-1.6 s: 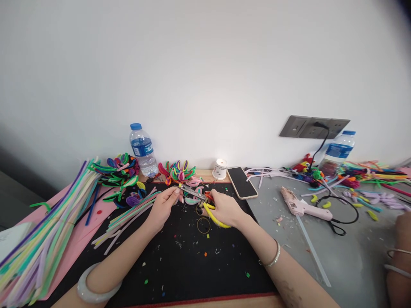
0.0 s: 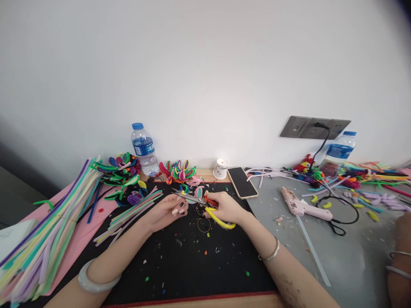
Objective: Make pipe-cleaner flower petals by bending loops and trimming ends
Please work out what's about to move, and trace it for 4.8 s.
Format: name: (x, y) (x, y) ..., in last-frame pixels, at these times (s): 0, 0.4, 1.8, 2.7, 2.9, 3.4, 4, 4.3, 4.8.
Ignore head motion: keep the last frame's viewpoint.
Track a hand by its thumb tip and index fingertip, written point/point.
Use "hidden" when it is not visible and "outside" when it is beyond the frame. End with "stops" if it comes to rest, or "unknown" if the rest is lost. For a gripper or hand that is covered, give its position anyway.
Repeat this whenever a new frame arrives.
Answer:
yellow-green pipe-cleaner petal: (181, 198) (178, 192) (177, 190) (181, 186) (181, 187) (181, 197) (181, 187) stops
left hand: (184, 199)/(174, 211) (183, 195)/(182, 185) (183, 194)/(182, 188) (180, 190)/(182, 191) (181, 190)/(182, 194) (179, 202)/(177, 204) (180, 192)/(180, 190) (181, 192)/(181, 193) (183, 193)/(182, 195)
right hand: (205, 216)/(212, 209) (202, 208)/(213, 210) (202, 209)/(212, 210) (197, 211)/(209, 215) (198, 212)/(209, 212) (202, 217)/(211, 210) (202, 213)/(206, 200) (202, 213)/(207, 203) (202, 214)/(209, 208)

